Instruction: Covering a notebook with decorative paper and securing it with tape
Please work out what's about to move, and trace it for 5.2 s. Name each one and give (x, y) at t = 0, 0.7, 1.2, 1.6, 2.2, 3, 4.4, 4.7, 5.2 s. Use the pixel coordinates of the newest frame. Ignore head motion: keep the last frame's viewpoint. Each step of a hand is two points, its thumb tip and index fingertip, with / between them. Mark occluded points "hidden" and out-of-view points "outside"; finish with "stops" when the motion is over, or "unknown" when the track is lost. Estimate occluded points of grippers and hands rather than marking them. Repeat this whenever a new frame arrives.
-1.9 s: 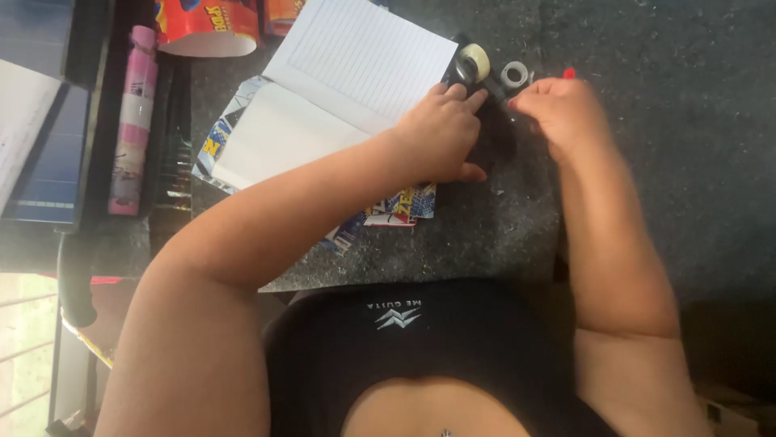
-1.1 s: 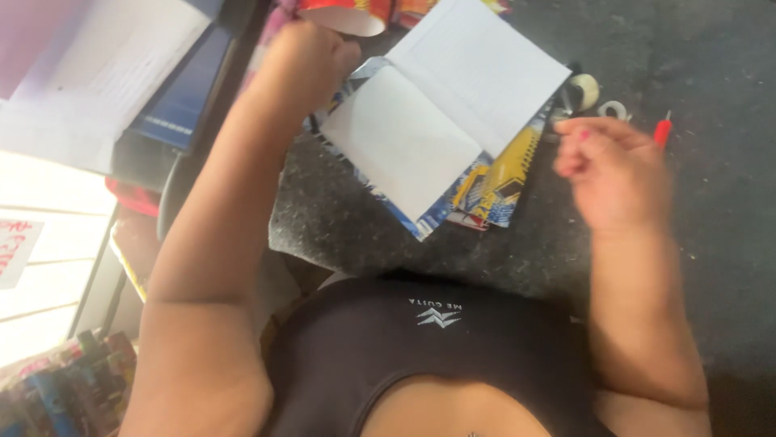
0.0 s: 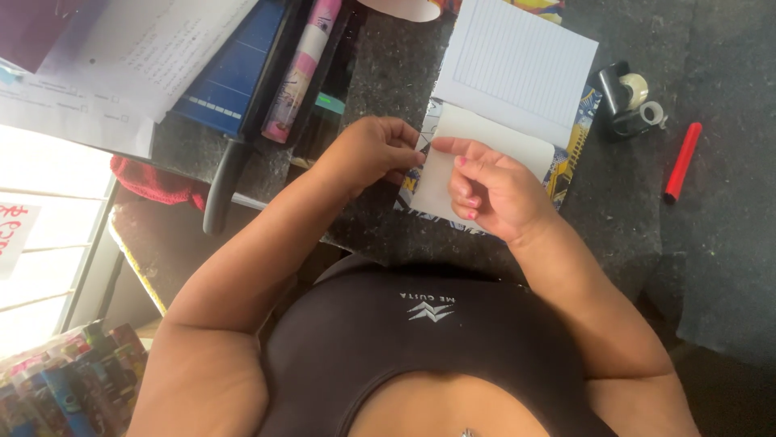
notebook with blue and yellow patterned cover: (502, 121) (502, 120) (519, 116) (535, 118) (540, 120) (540, 125) (512, 117) (559, 101) outside
left hand: (420, 160)/(420, 151) (424, 140)/(423, 150) (435, 146)/(425, 159) (466, 162)/(462, 165) (472, 179)/(466, 183) (483, 205)/(488, 173) (451, 103)/(436, 53) (476, 115)/(484, 92) (447, 51)/(446, 31)
right hand: (459, 162)/(435, 142) (460, 159)/(441, 140) (478, 170)/(469, 147) (494, 166)/(483, 160) (618, 154)/(625, 137) (600, 173)/(605, 155) (504, 173)/(530, 121) (591, 122)/(621, 72) outside

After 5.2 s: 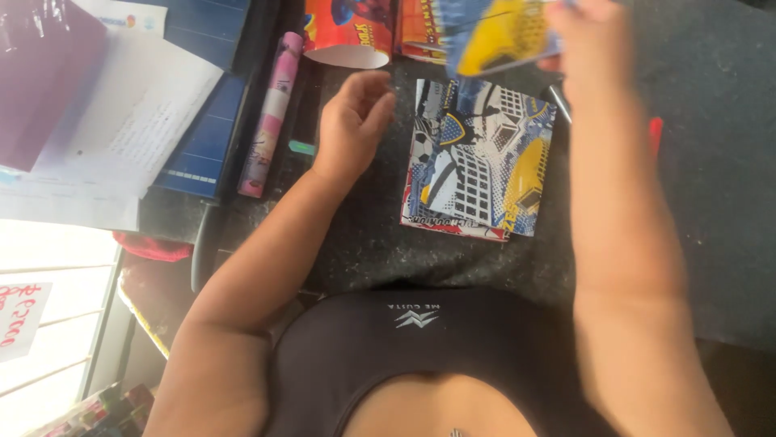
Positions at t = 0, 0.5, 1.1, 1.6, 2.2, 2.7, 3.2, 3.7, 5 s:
notebook with blue and yellow patterned cover: (503, 34) (477, 39) stops
notebook with blue and yellow patterned cover: (483, 158) (479, 163) (502, 197) (461, 198) (432, 187) (473, 165) (474, 161) (477, 164) (411, 199)
left hand: (390, 98)/(387, 81) (451, 224)/(461, 169) (453, 218)/(458, 188) (404, 183)/(407, 195) (389, 180)/(397, 190) (390, 197)/(361, 229) (393, 196)/(357, 228) (396, 197)/(359, 226) (362, 182)/(364, 177)
right hand: (549, 3)/outside (514, 168)/(534, 154) (528, 178)/(534, 167) (459, 228)/(470, 184) (496, 205)/(496, 191) (625, 122)/(621, 121) (605, 127)/(612, 127) (618, 128)/(617, 122) (638, 102)/(648, 101)

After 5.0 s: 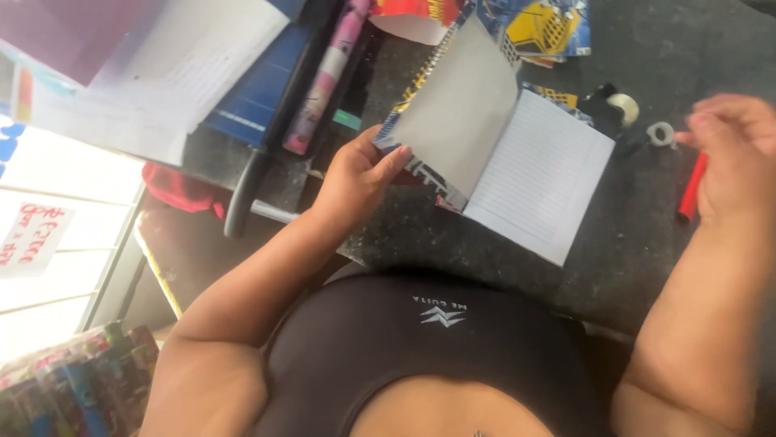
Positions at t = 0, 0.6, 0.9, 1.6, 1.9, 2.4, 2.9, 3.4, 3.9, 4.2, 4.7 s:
notebook with blue and yellow patterned cover: (497, 146) (484, 174) (473, 174) (486, 164) (483, 167) (490, 152) (527, 162) (524, 163) (523, 159) (525, 160) (521, 167)
left hand: (408, 150)/(410, 146) (412, 156)/(412, 141) (412, 159)/(412, 149) (404, 152)/(412, 155) (387, 150)/(404, 157) (386, 152)/(374, 184) (420, 119)/(423, 131) (414, 132)/(412, 147) (414, 131)/(413, 145) (418, 130)/(417, 143) (418, 133)/(420, 140)
right hand: (698, 117)/(710, 116) (394, 135)/(399, 142) (388, 131)/(398, 135) (393, 133)/(399, 132) (385, 140)/(411, 126) (586, 112)/(579, 113) (697, 142)/(690, 138) (653, 130)/(653, 133) (672, 131)/(674, 135) (668, 142)/(679, 148) (665, 137)/(673, 141)

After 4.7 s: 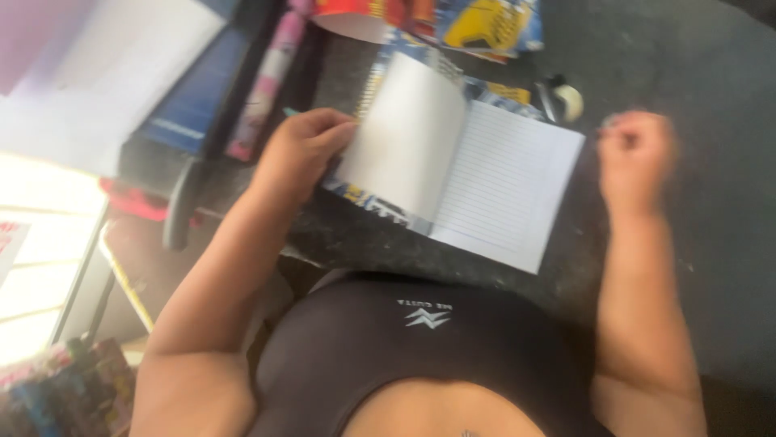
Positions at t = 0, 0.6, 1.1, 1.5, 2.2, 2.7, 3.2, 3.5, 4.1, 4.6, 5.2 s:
notebook with blue and yellow patterned cover: (453, 164) (451, 163) (443, 157) (442, 158) (456, 163) (461, 176) (464, 182) (464, 182) (464, 182) (464, 182) (459, 172)
left hand: (352, 132)/(357, 138) (368, 164)/(374, 146) (366, 165)/(374, 150) (362, 162)/(368, 152) (370, 143)/(373, 150) (361, 141)/(358, 150) (415, 117)/(422, 62) (532, 204)/(525, 156) (573, 210)/(541, 156) (560, 204)/(546, 151) (421, 49)/(394, 69)
right hand: (612, 130)/(618, 134) (406, 155)/(382, 127) (395, 164)/(374, 131) (386, 168)/(373, 133) (402, 160)/(370, 129) (593, 128)/(587, 125) (580, 128)/(579, 132) (591, 115)/(595, 119) (612, 145)/(608, 151) (591, 159)/(590, 157) (537, 117)/(529, 126)

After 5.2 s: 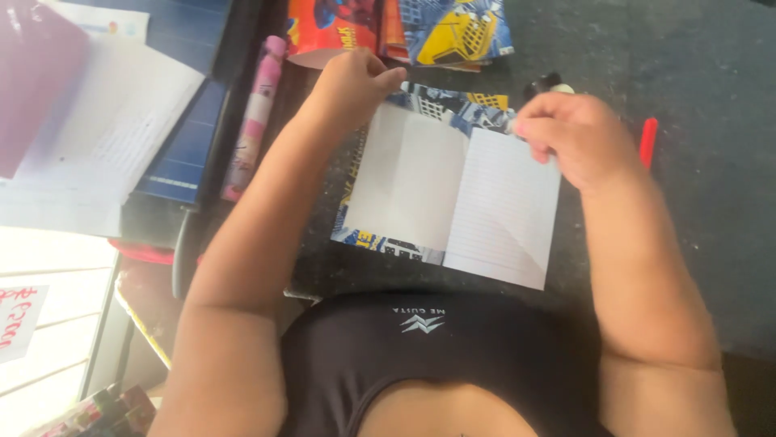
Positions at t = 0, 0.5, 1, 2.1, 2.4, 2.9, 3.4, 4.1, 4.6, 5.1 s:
notebook with blue and yellow patterned cover: (455, 188) (442, 187) (441, 189) (449, 197) (454, 198) (469, 204) (461, 199) stops
left hand: (401, 75)/(379, 96) (389, 118)/(398, 97) (395, 115)/(402, 95) (392, 97)/(401, 108) (385, 101)/(393, 103) (398, 137)/(398, 100) (398, 92)/(384, 17) (557, 198)/(552, 151) (546, 191)/(559, 148) (425, 304)/(396, 317)
right hand: (523, 126)/(517, 136) (396, 90)/(403, 98) (391, 92)/(395, 97) (393, 99)/(397, 115) (431, 108)/(434, 125) (639, 122)/(636, 129) (595, 120)/(598, 123) (600, 136)/(606, 145) (617, 139)/(614, 144) (468, 223)/(459, 217)

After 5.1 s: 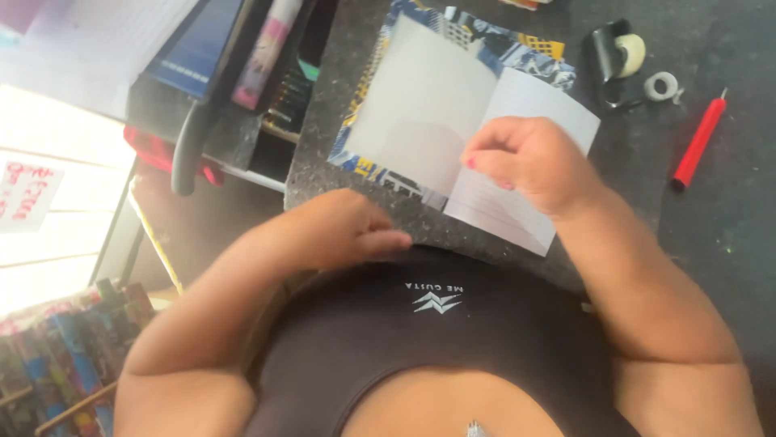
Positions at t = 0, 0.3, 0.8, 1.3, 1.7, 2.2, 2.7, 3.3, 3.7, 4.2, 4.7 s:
notebook with blue and yellow patterned cover: (467, 127) (464, 124) (465, 122) (470, 121) (471, 117) (467, 118) (468, 120) (460, 143) (489, 107) (480, 125) (487, 126)
left hand: (412, 238)/(381, 248) (416, 186)/(408, 208) (407, 178)/(405, 196) (408, 178)/(405, 196) (413, 181)/(405, 202) (405, 178)/(406, 191) (328, 82)/(340, 88) (342, 145)/(334, 149) (355, 175)/(382, 158) (396, 170)/(386, 183) (428, 201)/(420, 213)
right hand: (476, 163)/(467, 155) (419, 173)/(415, 168) (411, 175)/(408, 173) (411, 172)/(410, 171) (395, 166)/(418, 165) (433, 178)/(464, 169) (569, 168)/(588, 166) (570, 163)/(581, 139) (577, 4)/outside (687, 50)/(678, 51) (640, 80)/(649, 83)

